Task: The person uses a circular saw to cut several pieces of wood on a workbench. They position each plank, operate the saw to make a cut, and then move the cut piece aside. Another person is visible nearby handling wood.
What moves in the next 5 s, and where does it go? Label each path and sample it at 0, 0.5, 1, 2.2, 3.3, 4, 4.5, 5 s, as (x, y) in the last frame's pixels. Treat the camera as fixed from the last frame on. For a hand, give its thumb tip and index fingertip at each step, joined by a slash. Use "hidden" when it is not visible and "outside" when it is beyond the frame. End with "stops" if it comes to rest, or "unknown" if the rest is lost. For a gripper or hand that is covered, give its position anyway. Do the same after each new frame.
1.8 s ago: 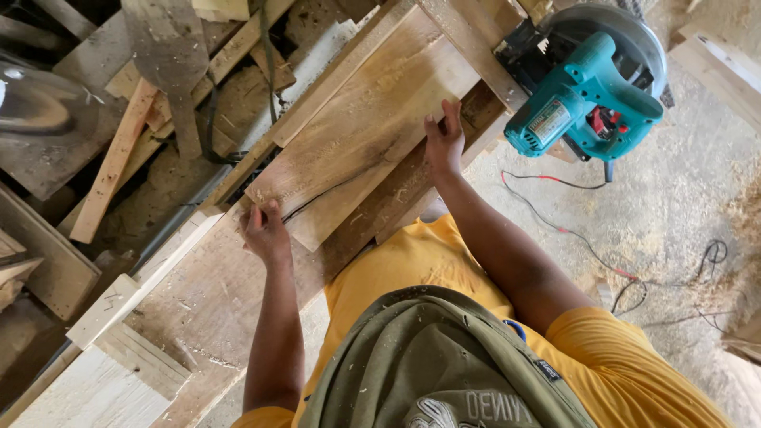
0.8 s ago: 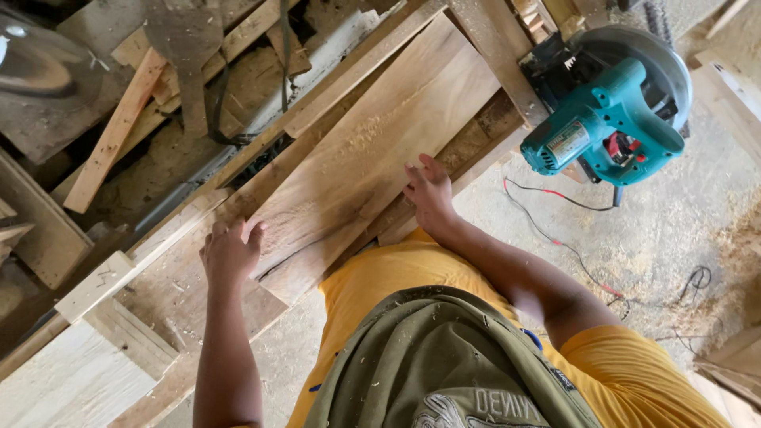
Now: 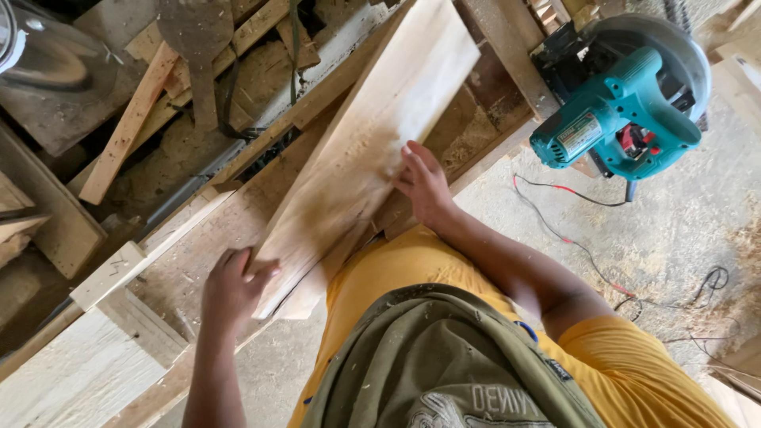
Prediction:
teal circular saw: (621, 105) (621, 105) (621, 105) (621, 105) (621, 105) (616, 93) (596, 74) (586, 45)
wooden plank with a dark crack: (363, 155) (342, 166) (372, 147) (385, 118) (383, 115) (381, 110) (378, 118) (371, 123)
left hand: (276, 269)/(256, 262) (277, 279)/(260, 273) (304, 263)/(242, 264) (331, 233)/(292, 222) (329, 225)/(289, 213) (435, 138)/(399, 93) stops
right hand: (405, 151)/(407, 141) (406, 158)/(406, 159) (428, 142)/(427, 135) (454, 116)/(457, 110) (440, 110)/(458, 92) (629, 131)/(636, 97) (611, 113)/(622, 74) (601, 83)/(606, 48)

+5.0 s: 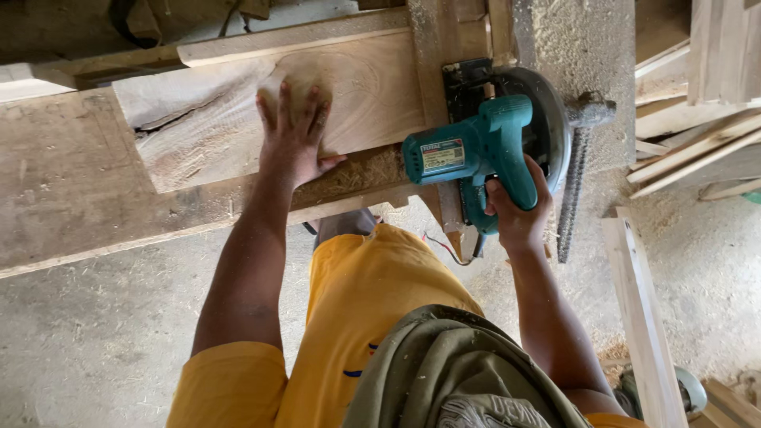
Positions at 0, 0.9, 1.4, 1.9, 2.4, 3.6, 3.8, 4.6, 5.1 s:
teal circular saw: (493, 143) (488, 93) (483, 67) (480, 41) outside (462, 12) stops
wooden plank with a dark crack: (285, 109) (282, 109) (283, 107) (283, 107) (277, 106) (175, 158) (189, 155) outside outside
left hand: (346, 164)/(329, 98) (345, 162)/(330, 98) (344, 162)/(328, 100) (345, 161)/(328, 98) (337, 128)/(311, 76) (47, 206)/(4, 229) (41, 210)/(7, 230) outside outside
right hand: (492, 182)/(509, 155) (489, 129)/(504, 104) (485, 101)/(501, 74) (481, 68)/(496, 44) outside (338, 112)/(369, 83) (336, 84)/(370, 65) (52, 160)/(79, 167) outside

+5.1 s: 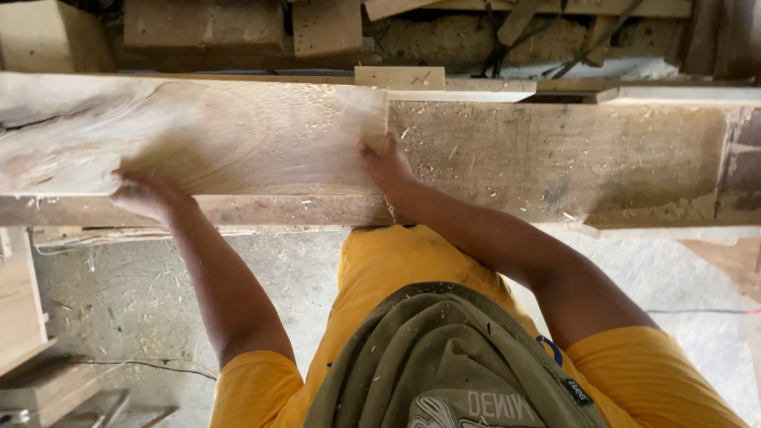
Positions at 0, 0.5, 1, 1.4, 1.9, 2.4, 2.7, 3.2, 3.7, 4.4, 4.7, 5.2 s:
teal circular saw: outside outside outside outside outside (745, 234) (682, 232) outside stops
wooden plank with a dark crack: (190, 137) (170, 134) (228, 114) stops
wooden plank with a dark knot: hidden hidden hidden hidden hidden hidden outside outside outside outside outside (676, 175)
left hand: (97, 157)/(118, 164) (62, 155)/(91, 164) (388, 169)/(367, 146) (755, 209)/(740, 178) outside (723, 271)/(719, 251) (668, 275)/(657, 254) outside outside outside outside (709, 192)/(671, 169)
right hand: (357, 147)/(358, 146) (329, 148)/(361, 122) (504, 271)/(498, 264) (602, 367)/(590, 364) outside outside/(748, 390) outside outside outside (694, 411)/(700, 402) (656, 418)/(651, 407) (730, 383)/(725, 378)

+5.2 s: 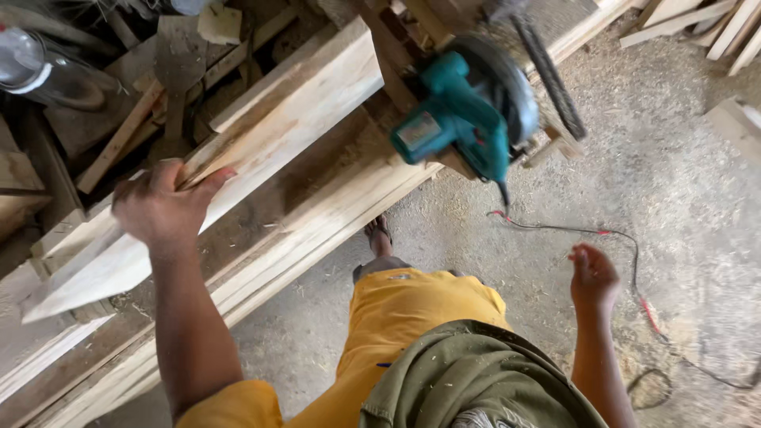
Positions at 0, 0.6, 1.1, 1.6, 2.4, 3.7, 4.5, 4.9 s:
wooden plank with a dark knot: (226, 172) (261, 166) (270, 157) (279, 149) (301, 148) (309, 139) (306, 138) (297, 133)
left hand: (231, 173)/(186, 183) (298, 189)/(280, 176) (331, 183)/(326, 149) (316, 184)/(288, 148) (266, 231)/(223, 221) (271, 216)/(233, 213) (281, 212)/(243, 204) (341, 156)/(314, 124)
right hand: (582, 250)/(580, 248) (518, 139)/(530, 124) (516, 137)/(528, 129) (495, 132)/(509, 115) (483, 138)/(498, 119) (482, 136)/(498, 119) (485, 136)/(497, 117) (479, 134)/(489, 107)

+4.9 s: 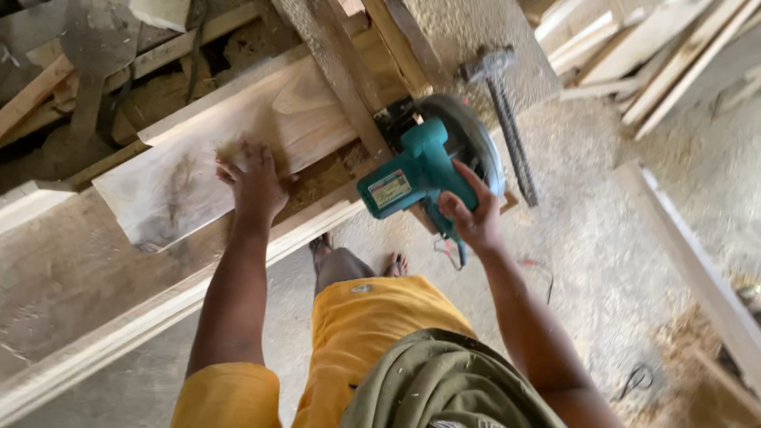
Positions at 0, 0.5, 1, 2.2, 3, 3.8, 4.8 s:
teal circular saw: (430, 160) (418, 143) (401, 120) (368, 71) (339, 17) (368, 74) (368, 74)
wooden plank with a dark knot: (244, 149) (237, 158) (231, 166) (231, 181) (233, 162) (250, 152) (239, 212)
left hand: (293, 178)/(265, 140) (299, 181)/(261, 142) (299, 188)/(258, 147) (290, 194)/(260, 152) (290, 182)/(261, 141) (202, 159)/(177, 147) (76, 288)/(52, 311)
right hand: (445, 195)/(455, 164) (426, 171)/(439, 142) (406, 143)/(419, 118) (369, 84)/(387, 63) (327, 6)/outside outside (297, 152)/(320, 136)

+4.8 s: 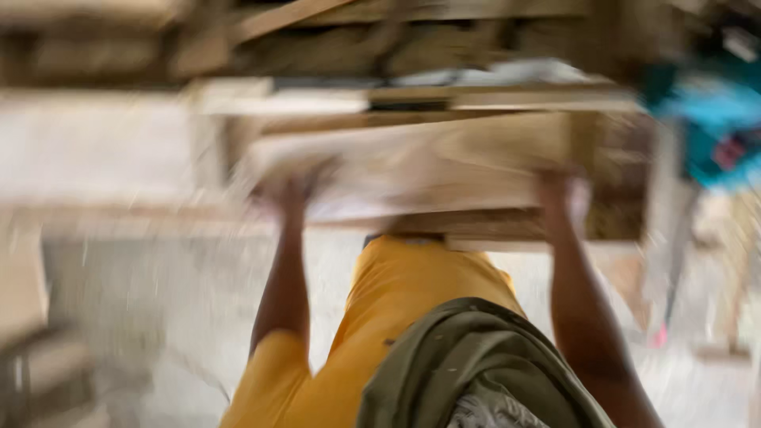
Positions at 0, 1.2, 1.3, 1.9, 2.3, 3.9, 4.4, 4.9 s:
wooden plank with a dark knot: (410, 166) (178, 122) (153, 119) (104, 131) (104, 131) hidden hidden hidden
left hand: (295, 175)/(265, 181) outside outside (17, 203)/(5, 205) (394, 266)/(400, 243) unknown
right hand: (547, 168)/(575, 164) (228, 153)/(235, 150) (187, 145)/(196, 144) (247, 216)/(253, 204) (436, 325)/(441, 313) outside outside outside

